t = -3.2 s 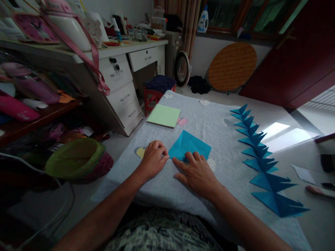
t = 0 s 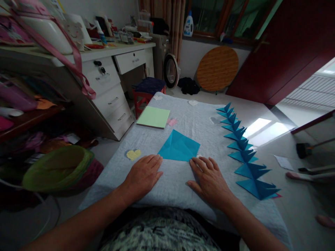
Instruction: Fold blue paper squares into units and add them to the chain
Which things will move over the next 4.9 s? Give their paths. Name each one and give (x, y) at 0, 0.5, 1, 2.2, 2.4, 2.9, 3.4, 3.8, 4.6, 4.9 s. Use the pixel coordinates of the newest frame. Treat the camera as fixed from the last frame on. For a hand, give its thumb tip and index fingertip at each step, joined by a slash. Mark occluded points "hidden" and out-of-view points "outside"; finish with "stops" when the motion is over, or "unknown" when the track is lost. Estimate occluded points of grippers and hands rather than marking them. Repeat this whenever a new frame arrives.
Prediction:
left hand: (161, 172)/(163, 161) (165, 163)/(170, 154) (169, 153)/(176, 153) (159, 161)/(163, 161) (159, 160)/(161, 162) (157, 162)/(159, 151) (158, 161)/(158, 159) (158, 156)/(158, 159) (165, 165)/(171, 162) (167, 165)/(174, 159)
right hand: (189, 181)/(189, 162) (189, 160)/(191, 156) (185, 163)/(186, 149) (185, 163)/(179, 163) (184, 161)/(179, 162) (184, 162)/(182, 165) (184, 158)/(182, 161) (185, 155)/(188, 161) (188, 155)/(189, 160) (187, 154)/(189, 160)

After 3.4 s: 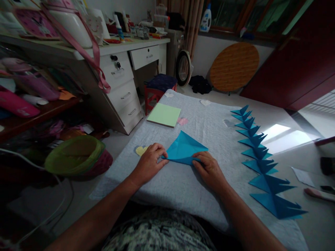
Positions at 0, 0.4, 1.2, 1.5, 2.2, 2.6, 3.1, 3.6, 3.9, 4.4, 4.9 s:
left hand: (166, 160)/(167, 159) (167, 156)/(166, 159) (173, 165)/(179, 163) (175, 166)/(182, 160) (177, 166)/(184, 160) (180, 170)/(185, 161) (181, 174)/(185, 162) (181, 173)/(186, 161) (181, 174)/(185, 161) (182, 174)/(185, 161) (169, 158)/(174, 148)
right hand: (193, 161)/(192, 164) (194, 158)/(197, 164) (197, 158)/(198, 163) (197, 157)/(198, 163) (197, 159)/(198, 163) (197, 157)/(199, 163) (198, 157)/(198, 163) (198, 157)/(199, 163) (199, 157)/(198, 159) (189, 166)/(182, 166) (181, 169)/(176, 161)

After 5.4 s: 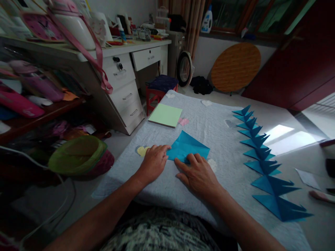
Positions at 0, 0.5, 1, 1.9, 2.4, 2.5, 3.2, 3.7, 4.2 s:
left hand: (166, 156)/(171, 149) (159, 156)/(166, 149) (165, 164)/(169, 158) (163, 156)/(163, 158) (157, 155)/(159, 155) (156, 154)/(159, 154) (170, 167)/(176, 162) (169, 172)/(171, 164) (166, 171)/(163, 167)
right hand: (177, 175)/(175, 161) (174, 177)/(173, 160) (174, 178)/(173, 160) (170, 179)/(169, 161) (166, 181)/(166, 160) (165, 181)/(165, 160) (170, 187)/(172, 166) (184, 186)/(186, 165) (201, 186)/(201, 168)

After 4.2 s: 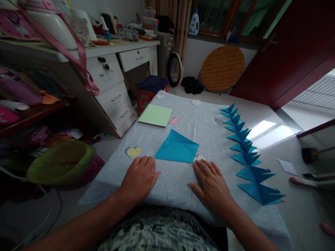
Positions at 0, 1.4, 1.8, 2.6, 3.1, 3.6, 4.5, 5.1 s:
left hand: (157, 170)/(154, 166) (160, 149)/(164, 152) (164, 167)/(175, 161) (167, 159)/(167, 162) (167, 163)/(167, 166) (163, 162)/(167, 161) (165, 161)/(163, 164) (164, 159)/(162, 160)
right hand: (191, 181)/(192, 164) (193, 165)/(183, 158) (186, 168)/(179, 162) (188, 161)/(187, 164) (190, 173)/(186, 168) (187, 163)/(185, 163) (188, 157)/(190, 161) (188, 156)/(189, 153)

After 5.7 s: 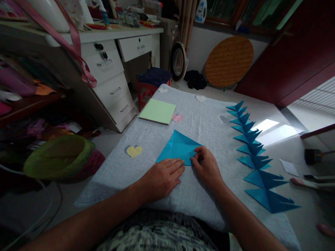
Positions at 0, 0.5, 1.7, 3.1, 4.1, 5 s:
left hand: (180, 180)/(185, 170) (180, 180)/(185, 168) (179, 179)/(184, 167) (163, 160)/(160, 161) (162, 164)/(168, 155) (154, 161)/(162, 151)
right hand: (193, 158)/(194, 153) (193, 157)/(195, 153) (194, 160)/(191, 160) (174, 160)/(179, 161) (174, 159)/(179, 160) (165, 160)/(177, 154)

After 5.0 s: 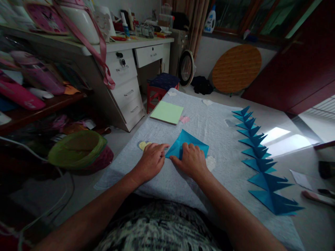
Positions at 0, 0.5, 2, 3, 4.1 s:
blue paper square: (187, 144) (187, 144) (188, 147) (187, 147) (199, 140)
left hand: (163, 156)/(170, 148) (161, 155)/(168, 148) (167, 169)/(170, 159) (179, 158)/(179, 148) (185, 145)/(186, 130)
right hand: (172, 156)/(183, 151) (165, 154)/(181, 150) (191, 178)/(195, 160) (200, 161)/(198, 157) (209, 152)/(212, 148)

